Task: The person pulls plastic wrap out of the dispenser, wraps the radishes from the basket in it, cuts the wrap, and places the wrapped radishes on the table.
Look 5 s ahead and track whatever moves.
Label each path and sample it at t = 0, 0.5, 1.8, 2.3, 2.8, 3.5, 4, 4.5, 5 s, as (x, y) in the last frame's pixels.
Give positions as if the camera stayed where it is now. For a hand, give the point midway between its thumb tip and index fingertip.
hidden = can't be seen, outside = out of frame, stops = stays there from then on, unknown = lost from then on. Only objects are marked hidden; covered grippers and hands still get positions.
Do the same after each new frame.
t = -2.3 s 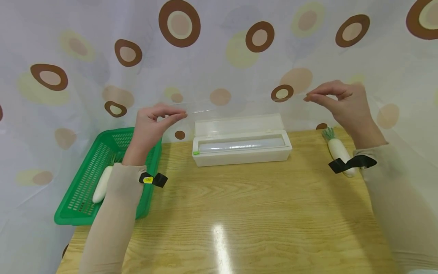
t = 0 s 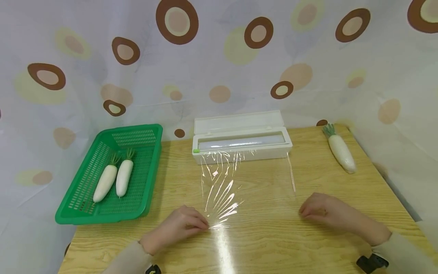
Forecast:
left hand: (212, 227) (214, 227) (213, 226) (214, 225) (207, 210) (142, 149) (137, 162) (140, 166) (138, 167)
right hand: (305, 215) (301, 216) (294, 205) stops

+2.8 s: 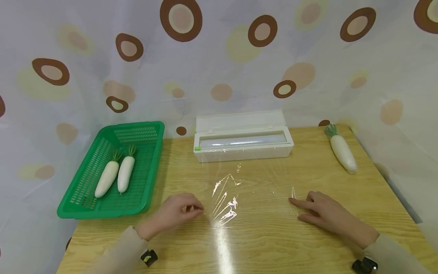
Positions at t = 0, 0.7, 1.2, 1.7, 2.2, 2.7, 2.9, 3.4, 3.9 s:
white radish with green top: (126, 172) (126, 172) (127, 172) (129, 174) (129, 171) (127, 159) (128, 157) (164, 154) (224, 176)
left hand: (208, 208) (143, 146) (138, 159) (141, 163) (140, 164) (135, 151) (136, 149) (173, 150) (225, 177)

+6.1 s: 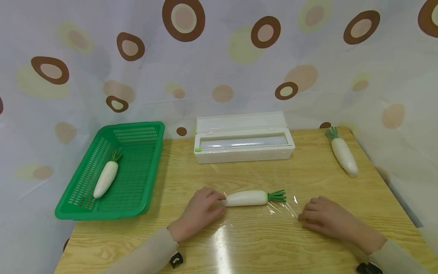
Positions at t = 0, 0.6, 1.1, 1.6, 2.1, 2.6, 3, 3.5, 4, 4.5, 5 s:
left hand: (230, 202) (215, 225) (220, 222) (220, 216) (217, 196) (216, 190) (216, 192) (227, 194) (234, 197) (242, 197) (241, 195)
right hand: (300, 220) (301, 217) (304, 206) (302, 192) (297, 188) (296, 191) (296, 193) (285, 189) (279, 192) (265, 195) (267, 195)

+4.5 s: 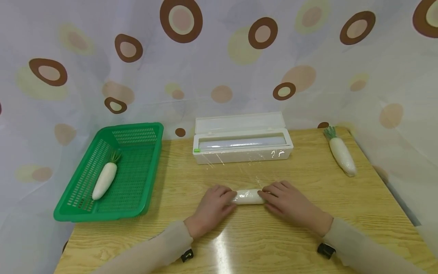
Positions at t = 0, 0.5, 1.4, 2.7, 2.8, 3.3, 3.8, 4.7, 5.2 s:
clear plastic wrap sheet: (247, 181) (247, 180) (248, 180) (249, 180) (249, 180) (248, 180) (246, 178) (243, 174) (242, 172)
white radish with green top: (248, 196) (247, 196) (247, 196) (248, 197) (248, 197) (248, 197) (246, 192) (244, 184) (243, 179)
left hand: (241, 197) (240, 195) (240, 195) (238, 196) (237, 195) (241, 196) (240, 192) (238, 183) (236, 176)
right hand: (264, 195) (265, 195) (266, 195) (271, 195) (270, 194) (262, 195) (262, 193) (261, 182) (261, 175)

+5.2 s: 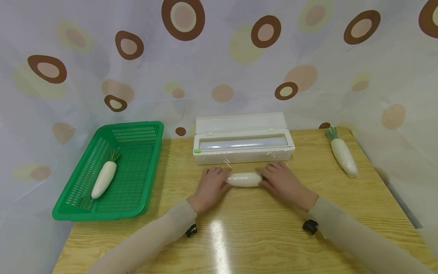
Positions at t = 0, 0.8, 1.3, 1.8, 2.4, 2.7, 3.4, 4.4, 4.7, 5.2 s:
clear plastic wrap sheet: (245, 173) (246, 172) (231, 176) stops
white radish with green top: (245, 180) (246, 178) (233, 179) stops
small green slide cutter: (198, 151) (198, 151) (198, 151) (198, 151) (197, 153) (198, 152) (214, 150) (290, 147) stops
left hand: (236, 177) (234, 173) (214, 158) (207, 150) stops
right hand: (261, 175) (262, 173) (255, 163) (224, 150) (202, 151) (203, 151) (218, 150) (293, 148) stops

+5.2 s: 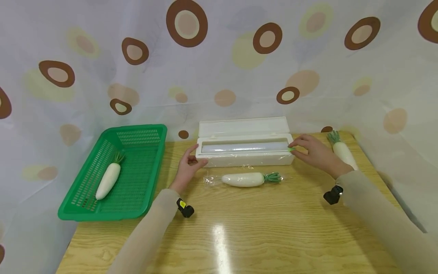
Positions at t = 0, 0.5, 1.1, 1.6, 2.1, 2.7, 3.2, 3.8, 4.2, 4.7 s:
clear plastic wrap sheet: (246, 175) (246, 175) (246, 175) (247, 175) (247, 175) (245, 176) (246, 179) (249, 179) (251, 176) (250, 183)
white radish with green top: (246, 180) (246, 180) (247, 180) (247, 178) (247, 179) (246, 180) (246, 183) (251, 183) (253, 179) (252, 187)
left hand: (208, 151) (204, 149) (240, 175) (240, 176) (239, 175) (237, 176) (237, 180) (242, 183) (242, 180) (242, 187)
right hand: (293, 151) (289, 150) (264, 180) (262, 177) (262, 178) (260, 178) (261, 181) (266, 180) (268, 176) (267, 184)

